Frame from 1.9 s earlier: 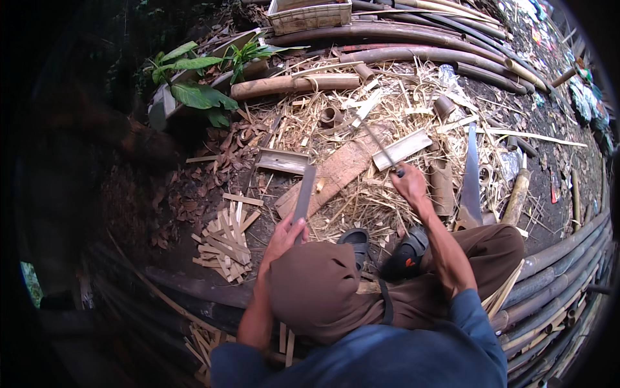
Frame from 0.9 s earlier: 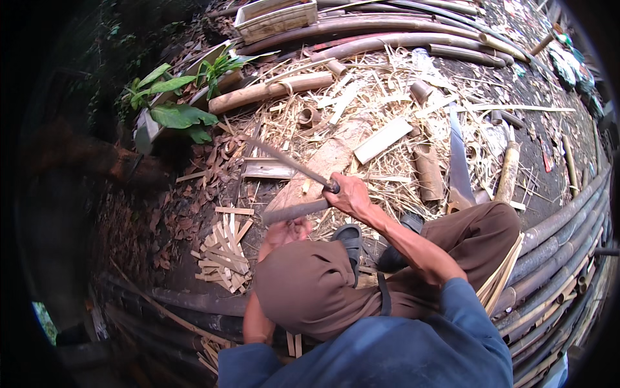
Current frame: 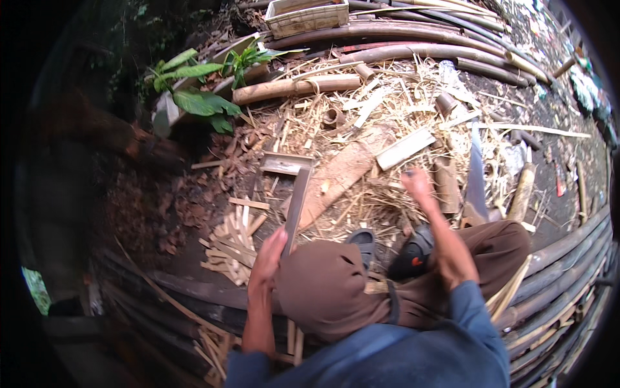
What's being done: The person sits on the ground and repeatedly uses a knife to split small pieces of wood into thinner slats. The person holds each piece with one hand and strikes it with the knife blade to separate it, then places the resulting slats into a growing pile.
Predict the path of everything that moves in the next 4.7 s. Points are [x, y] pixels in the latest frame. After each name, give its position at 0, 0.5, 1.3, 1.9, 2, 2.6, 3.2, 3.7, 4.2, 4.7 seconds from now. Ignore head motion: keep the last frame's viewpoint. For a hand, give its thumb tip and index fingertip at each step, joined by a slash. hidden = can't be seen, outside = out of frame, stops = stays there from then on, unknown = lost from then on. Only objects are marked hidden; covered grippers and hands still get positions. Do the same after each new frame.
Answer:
long knife with black handle: [312, 190] [298, 205] [305, 207] [301, 206] [303, 207] [378, 178] [349, 211] [352, 199] [324, 202] [348, 205]
bamboo slat with brown outer skin: [295, 210] [321, 182] [316, 188] [322, 186] [325, 186] [296, 162] [318, 185] stops
left hand: [295, 225]/[300, 224] [325, 212]/[320, 203] [323, 213]/[325, 202] [328, 214]/[328, 215] [328, 215]/[328, 217] [296, 158]/[291, 152] [296, 181]/[303, 181] [301, 182]/[307, 187] [299, 182]/[303, 190] [300, 179]/[303, 182]
right hand: [397, 181]/[401, 176] [345, 215]/[352, 208] [350, 218]/[354, 210] [354, 213]/[356, 207] [354, 211]/[356, 205] [383, 211]/[392, 207] [349, 222]/[353, 223] [360, 222]/[363, 223] [349, 224]/[353, 227] [358, 227]/[361, 230]

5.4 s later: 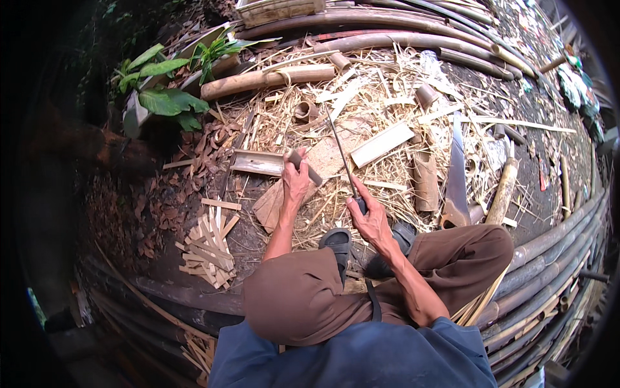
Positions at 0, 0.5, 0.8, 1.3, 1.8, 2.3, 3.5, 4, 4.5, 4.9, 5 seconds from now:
long knife with black handle: [344, 158] [329, 158] [329, 159] [330, 160] [329, 160] [325, 150] [327, 155] [322, 151] [329, 148] [330, 146] [324, 149]
bamboo slat with brown outer skin: [305, 169] [323, 178] [326, 177] [328, 175] [328, 176] [327, 172] [327, 170] [327, 172] stops
left hand: [306, 159]/[301, 150] [337, 177]/[328, 176] [339, 178]/[330, 174] [338, 178]/[332, 170] [336, 179]/[331, 174] [335, 178]/[329, 175] [336, 174]/[331, 166] [335, 176]/[330, 167] [340, 177]/[334, 166] [336, 191]/[327, 166] [336, 191]/[323, 164]
right hand: [352, 200]/[358, 174] [341, 182]/[335, 194] [342, 183]/[331, 192] [342, 183]/[334, 196] [340, 185]/[332, 178] [338, 185]/[333, 171] [338, 179]/[329, 178] [336, 184]/[332, 170] [343, 188]/[340, 173] stops

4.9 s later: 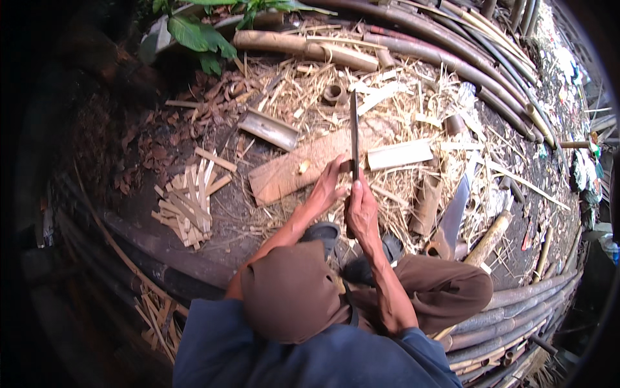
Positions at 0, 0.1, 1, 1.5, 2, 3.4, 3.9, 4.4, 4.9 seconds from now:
long knife with black handle: [355, 141] [347, 142] [323, 158] [322, 160] [324, 180] [353, 163] [352, 157] stops
bamboo slat with brown outer skin: [346, 166] [341, 167] [327, 165] [318, 158] [314, 158] [323, 157] [341, 169] stops
left hand: [341, 185]/[341, 158] [340, 186]/[337, 155] [320, 156]/[318, 169] [303, 152]/[301, 163] [303, 141]/[302, 154] [334, 158]/[331, 152] [351, 173]/[345, 165] stops
right hand: [355, 185]/[354, 169] [354, 184]/[354, 166] [330, 187]/[330, 199] [331, 196]/[329, 210] [328, 204]/[328, 219] [353, 203]/[360, 182] [358, 184]/[343, 195] [358, 184]/[345, 195] [357, 185]/[344, 187]

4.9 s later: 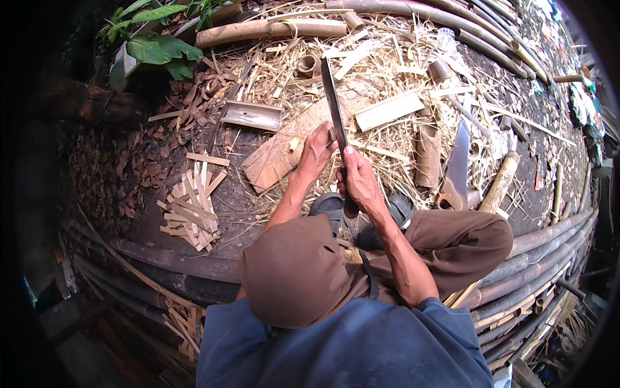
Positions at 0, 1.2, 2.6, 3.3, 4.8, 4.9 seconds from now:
long knife with black handle: [337, 122] [321, 105] [326, 95] [327, 102] [333, 90] [328, 102]
bamboo slat with brown outer skin: [332, 135] [319, 129] [325, 119] [329, 127] [333, 104] [334, 113]
left hand: [342, 138]/[338, 130] [327, 157]/[305, 125] [325, 125]/[324, 111] [330, 132]/[329, 126] [301, 192]/[299, 182] [298, 197]/[296, 188]
right hand: [347, 149]/[336, 154] [336, 144]/[333, 130] [339, 137]/[331, 122] [339, 144]/[336, 129] [333, 156]/[339, 140] [332, 161]/[339, 143]

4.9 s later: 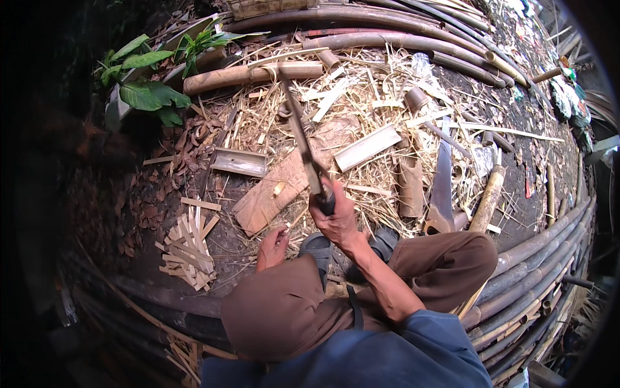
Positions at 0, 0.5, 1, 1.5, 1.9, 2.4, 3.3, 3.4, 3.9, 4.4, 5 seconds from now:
long knife with black handle: [306, 147] [309, 174] [292, 177] [291, 181] [297, 184] [300, 188] [287, 212] [317, 209] [313, 200] [313, 199] [328, 200]
bamboo slat with brown outer skin: [312, 158] [316, 169] [294, 169] [295, 170] [302, 162] [308, 166] [272, 188] [274, 185] [278, 180] [275, 178] [271, 190]
left hand: [287, 237]/[285, 229] [284, 237]/[281, 228] [286, 209]/[265, 188] [297, 181]/[270, 153] [305, 151]/[301, 131] [318, 133]/[320, 142] [256, 185]/[268, 189] [258, 182]/[269, 185] [266, 175]/[270, 176] [271, 174]/[266, 168] [278, 193]/[278, 185]
right hand: [314, 204]/[319, 186] [314, 210]/[320, 200] [308, 213]/[315, 205] [307, 217]/[312, 209] [311, 214]/[315, 205] [322, 207]/[324, 196] [303, 236]/[312, 233] [313, 226]/[319, 227] [322, 225]/[326, 229] [325, 220]/[326, 232] [326, 221]/[332, 214]

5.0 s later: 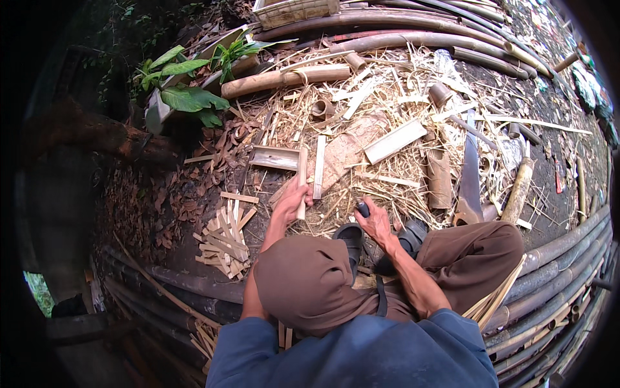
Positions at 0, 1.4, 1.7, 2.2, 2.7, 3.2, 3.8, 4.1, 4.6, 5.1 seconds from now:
long knife with black handle: [356, 192] [371, 135] [385, 35] [351, 164] [367, 182] [305, 187] [347, 176] [355, 156] [334, 153] [334, 154]
bamboo slat with brown outer skin: [302, 183] [235, 212] [241, 226] stops
thin pale bamboo slat: [320, 167] [320, 167] [320, 167] [313, 161] [303, 148] [310, 170] [309, 159] [316, 161] [334, 169] [335, 168]
left hand: [309, 186]/[309, 179] [244, 225]/[235, 218] [248, 245]/[240, 239] [325, 167]/[311, 154] [298, 137]/[301, 133] [287, 167]/[296, 170] [305, 154]/[299, 143] [327, 158]/[323, 153] [342, 173]/[336, 165] [343, 172]/[340, 164]
right hand: [355, 212]/[361, 206] [376, 175]/[382, 180] [340, 118]/[347, 115] [352, 196]/[357, 193] [373, 222]/[382, 219] [329, 213]/[335, 214] [357, 204]/[361, 207] [360, 194]/[365, 171] [348, 175]/[344, 188] [349, 177]/[338, 181]

